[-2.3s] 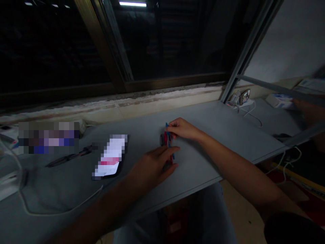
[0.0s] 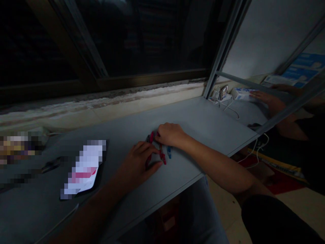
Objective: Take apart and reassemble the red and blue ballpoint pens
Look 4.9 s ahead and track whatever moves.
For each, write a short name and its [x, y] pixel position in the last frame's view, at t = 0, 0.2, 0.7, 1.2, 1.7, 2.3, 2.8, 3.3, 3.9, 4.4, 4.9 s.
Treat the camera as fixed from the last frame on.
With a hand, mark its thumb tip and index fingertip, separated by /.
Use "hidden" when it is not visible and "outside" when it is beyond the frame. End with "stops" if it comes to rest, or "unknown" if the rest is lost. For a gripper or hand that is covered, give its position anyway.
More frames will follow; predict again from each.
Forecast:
red ballpoint pen: [160, 149] [160, 143] [154, 143] [149, 141] [148, 143] [144, 138] [141, 134] [143, 135] [145, 132] [145, 134] [142, 138]
left hand: [160, 161]/[159, 155] [156, 154]/[157, 146] [148, 152]/[152, 151] [151, 150]/[148, 140] [146, 146]/[150, 154] [139, 143]/[144, 151] [140, 142]/[141, 150] [141, 144]/[141, 152] [142, 144]/[143, 149] stops
right hand: [154, 137]/[160, 137] [154, 132]/[159, 135] [150, 124]/[159, 132] [147, 119]/[156, 132] [144, 127]/[163, 134] [151, 135]/[150, 128] [148, 133]/[141, 118] [149, 133]/[147, 129] [153, 121]/[151, 118] [153, 114]/[153, 115] [149, 129]/[148, 123]

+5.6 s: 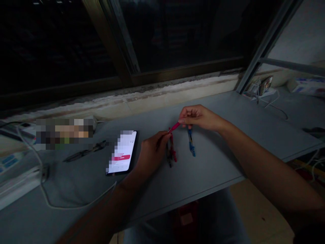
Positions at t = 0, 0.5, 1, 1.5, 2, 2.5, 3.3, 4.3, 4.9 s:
red ballpoint pen: [169, 132] [170, 132] [171, 135] [173, 135] [173, 137] [183, 136] [182, 140] [185, 139] [185, 142]
left hand: [169, 135]/[172, 135] [170, 136]/[172, 137] [172, 138]/[174, 140] [174, 140]/[175, 133] [174, 142]/[173, 148] [187, 159]/[189, 145] [191, 165]/[190, 159] [191, 158]/[191, 149] [176, 148]/[168, 142]
right hand: [178, 120]/[181, 121] [180, 115]/[182, 121] [179, 124]/[185, 128] [179, 120]/[190, 127] [179, 115]/[188, 123] [177, 114]/[189, 122] [172, 123]/[185, 129] [175, 122]/[186, 127] [179, 126]/[189, 130]

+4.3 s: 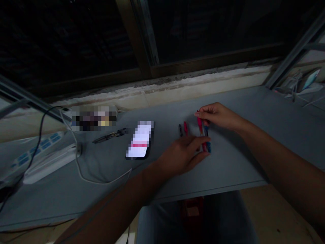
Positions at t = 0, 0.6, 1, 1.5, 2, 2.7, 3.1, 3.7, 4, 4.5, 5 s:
red ballpoint pen: [186, 134] [184, 136] [185, 131] [192, 127] [190, 124] stops
left hand: [207, 154]/[207, 144] [190, 142]/[182, 136] [184, 137]/[180, 140] [190, 135]/[186, 127] [184, 130]/[184, 138] [184, 129]/[185, 135] [186, 129]/[187, 134] stops
right hand: [192, 115]/[203, 122] [195, 121]/[205, 125] [194, 106]/[200, 122] [192, 104]/[206, 124] [188, 116]/[196, 121] [196, 115]/[193, 104] [201, 115]/[200, 109] [206, 98]/[206, 94] [207, 96]/[208, 93] [202, 107]/[199, 100] [203, 106]/[201, 98]

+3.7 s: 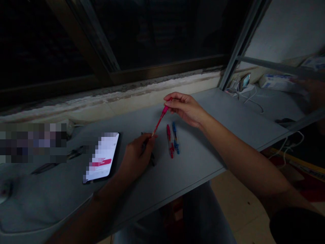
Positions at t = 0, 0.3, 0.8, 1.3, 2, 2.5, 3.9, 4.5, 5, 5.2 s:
red ballpoint pen: [155, 131] [155, 133] [151, 133] [152, 133] [150, 133] [154, 137] [153, 137] [161, 141] stops
left hand: [154, 139]/[157, 139] [154, 139]/[157, 139] [152, 137]/[156, 139] [153, 138]/[157, 140] [153, 137]/[156, 141] [154, 138]/[158, 142] [160, 149]/[157, 133] [170, 166]/[169, 159] [172, 165]/[169, 161] [171, 164]/[168, 164]
right hand: [165, 105]/[166, 101] [166, 103]/[168, 100] [162, 114]/[160, 108] [163, 113]/[161, 105] [157, 115]/[167, 120] [159, 123]/[166, 126] [149, 116]/[158, 125] [151, 127]/[163, 133] [151, 129]/[167, 133] [151, 130]/[166, 134]

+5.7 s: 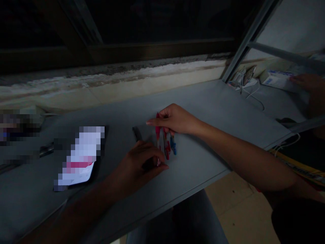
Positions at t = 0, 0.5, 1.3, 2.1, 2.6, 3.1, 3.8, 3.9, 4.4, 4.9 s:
black ballpoint pen: [139, 138] [141, 146] [147, 134] [150, 134] [149, 130] [150, 130] [148, 131] [150, 134] [149, 134] [159, 142]
left hand: [166, 164]/[163, 165] [152, 150]/[143, 149] [148, 146]/[142, 143] [145, 139]/[151, 148] [144, 138]/[149, 142] [148, 141]/[151, 146] [148, 139]/[147, 152] [149, 140]/[148, 152] [148, 139]/[147, 153] [163, 167]/[166, 151]
right hand: [144, 125]/[163, 130] [150, 122]/[168, 126] [142, 128]/[163, 135] [151, 137]/[162, 128] [158, 126]/[158, 115] [158, 111]/[158, 102] [153, 120]/[165, 121] [155, 113]/[171, 121] [155, 121]/[167, 124] [151, 117]/[166, 124]

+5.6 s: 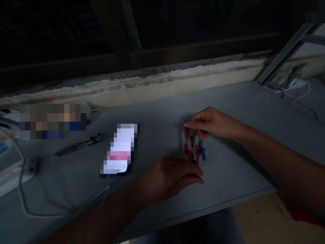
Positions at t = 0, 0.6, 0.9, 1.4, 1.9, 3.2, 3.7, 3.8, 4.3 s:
blue ballpoint pen: [201, 144] [201, 144] [201, 144] [201, 144] [201, 144] [201, 144] [179, 129] [180, 131] [194, 138]
black ballpoint pen: [193, 148] [194, 146] [194, 146] [192, 145] [194, 142] [183, 132] [170, 131] stops
left hand: [203, 180]/[204, 178] [199, 173]/[201, 166] [195, 170]/[201, 167] [196, 169]/[199, 164] [195, 167]/[199, 156] [182, 148]/[186, 144] [186, 155]/[186, 153] [186, 155]/[186, 154] [184, 153]/[184, 153]
right hand: [182, 127]/[196, 134] [182, 120]/[195, 133] [183, 123]/[194, 135] [184, 119]/[195, 133] [184, 117]/[195, 131] [187, 130]/[186, 129] [184, 140]/[185, 145] [185, 143]/[186, 149] [191, 137]/[188, 129]

